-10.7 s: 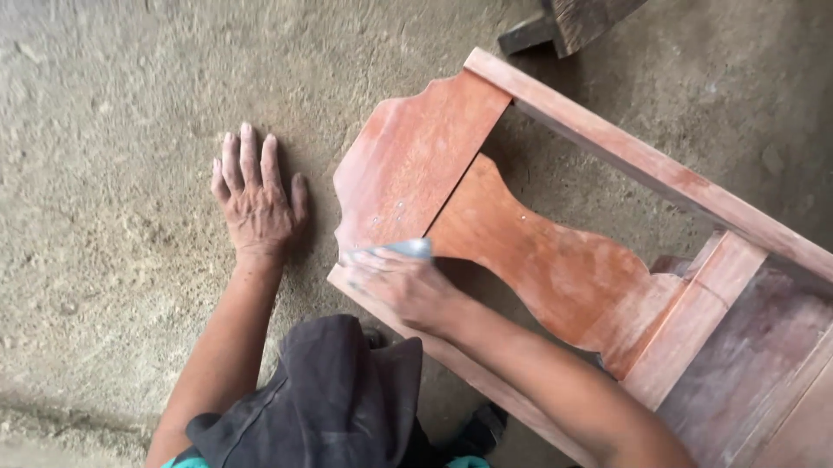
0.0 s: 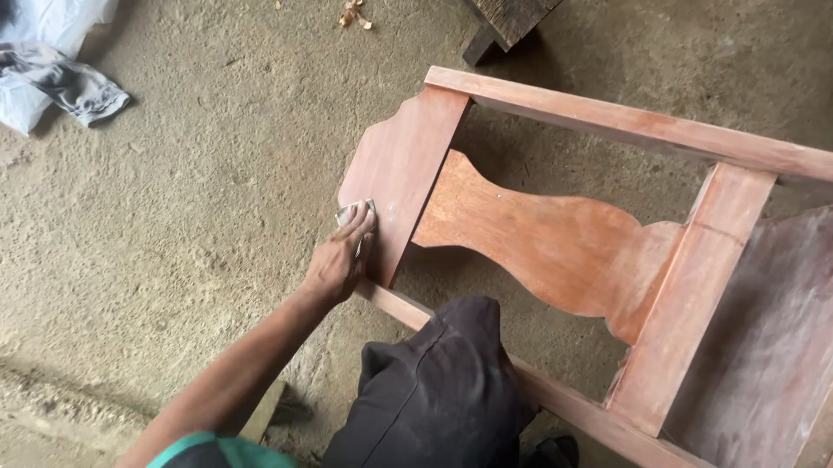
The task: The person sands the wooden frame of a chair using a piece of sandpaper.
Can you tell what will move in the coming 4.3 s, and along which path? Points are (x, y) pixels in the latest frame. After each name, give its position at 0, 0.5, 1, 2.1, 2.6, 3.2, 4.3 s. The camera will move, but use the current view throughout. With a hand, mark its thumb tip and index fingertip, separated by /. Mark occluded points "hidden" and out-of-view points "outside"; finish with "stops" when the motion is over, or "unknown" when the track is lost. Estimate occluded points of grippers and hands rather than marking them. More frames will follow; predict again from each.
folded gray sandpaper: (357, 213) (359, 261) (340, 145) (364, 256) (391, 264) (343, 281) (338, 272)
left hand: (364, 241)/(367, 214) (362, 299)/(380, 266) (335, 144)/(343, 141) outside outside (296, 280)/(302, 270) (335, 274)/(368, 259)

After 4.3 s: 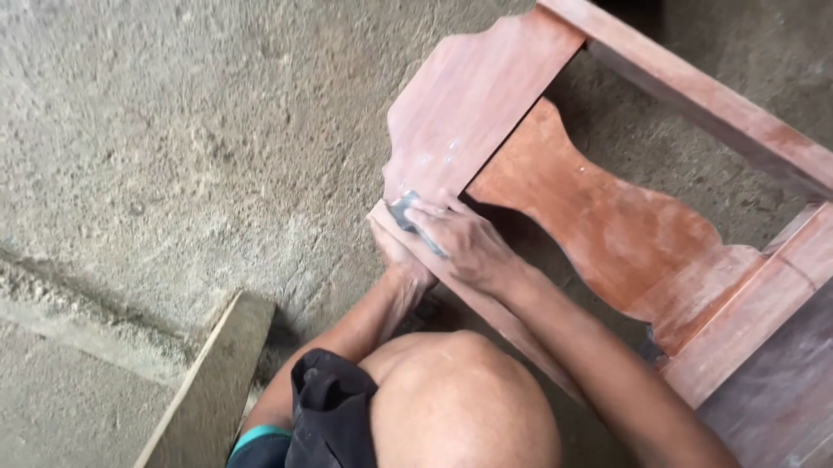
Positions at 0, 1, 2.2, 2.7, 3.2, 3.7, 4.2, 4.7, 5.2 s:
folded gray sandpaper: (407, 213) (438, 235) (401, 219) (394, 213) (393, 213) (425, 184) (433, 188) (369, 211) (397, 233)
left hand: (372, 207)/(414, 200) (368, 209)/(417, 192) (377, 203)/(412, 199) (371, 209)/(409, 208) (370, 205)/(402, 208) (375, 203)/(417, 193) (372, 207)/(423, 187) (429, 245)/(456, 246) (438, 250)/(462, 247)
right hand: (416, 250)/(396, 225) (461, 260)/(439, 234) (411, 224)/(393, 195) (404, 225)/(393, 198) (395, 224)/(377, 199) (430, 238)/(414, 215) (429, 242)/(413, 216) (390, 263)/(391, 260) (397, 280)/(391, 265)

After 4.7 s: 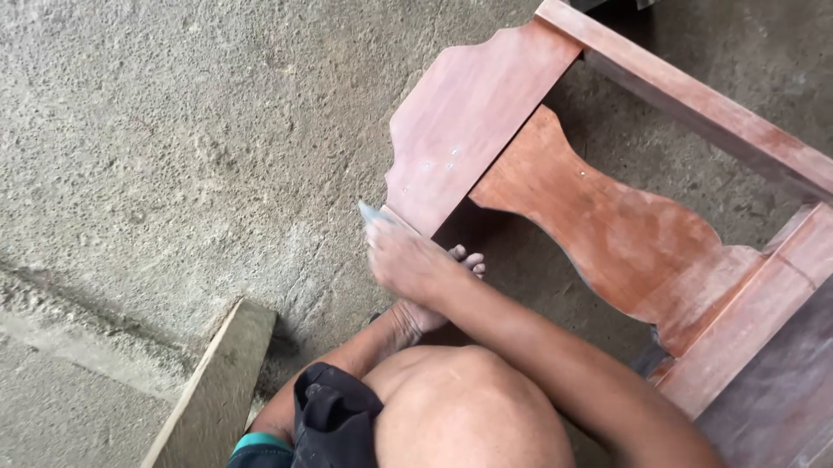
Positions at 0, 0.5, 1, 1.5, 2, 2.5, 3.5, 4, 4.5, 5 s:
folded gray sandpaper: (372, 216) (401, 237) (514, 276) (563, 183) (552, 165) (568, 190) (625, 243) (605, 226) (690, 277) (568, 216)
left hand: (431, 250)/(459, 250) (440, 255)/(464, 252) (405, 228)/(432, 233) (464, 171)/(425, 140) (437, 163)/(404, 177) (428, 164)/(398, 186) (431, 164)/(400, 189) (572, 216)/(577, 198) (462, 190)/(429, 155) (425, 173)/(381, 150)
right hand: (394, 267)/(394, 265) (402, 284)/(395, 269) (529, 304)/(493, 285) (576, 203)/(545, 175) (556, 192)/(532, 166) (565, 211)/(543, 185) (624, 259)/(606, 236) (635, 219)/(616, 201) (711, 281)/(702, 264) (548, 231)/(526, 211)

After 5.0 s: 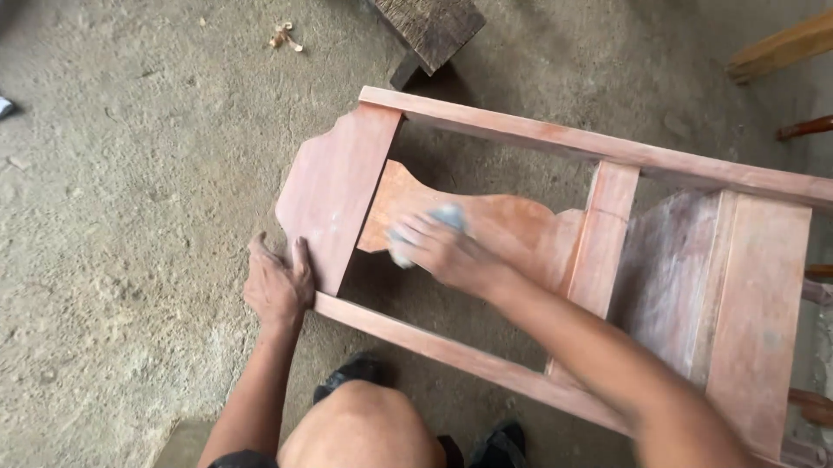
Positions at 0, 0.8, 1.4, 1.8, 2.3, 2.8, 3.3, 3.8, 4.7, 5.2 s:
folded gray sandpaper: (429, 230) (492, 259) (420, 232) (420, 233) (469, 255) (500, 274) (536, 285) (558, 278) (520, 272) (601, 253)
left hand: (299, 239)/(259, 234) (298, 232)/(294, 266) (300, 236)/(291, 259) (297, 235)/(298, 265) (298, 233)/(296, 263) (295, 235)/(295, 262) (295, 236)/(292, 258) (297, 234)/(292, 258) (294, 234)/(284, 259) (291, 237)/(292, 267)
right hand: (420, 248)/(395, 239) (476, 281)/(454, 278) (430, 262)/(412, 269) (422, 252)/(410, 269) (472, 269)/(450, 283) (504, 294)/(483, 312) (537, 304)/(520, 318) (540, 301)/(521, 300) (508, 283)/(488, 289) (574, 275)/(553, 256)

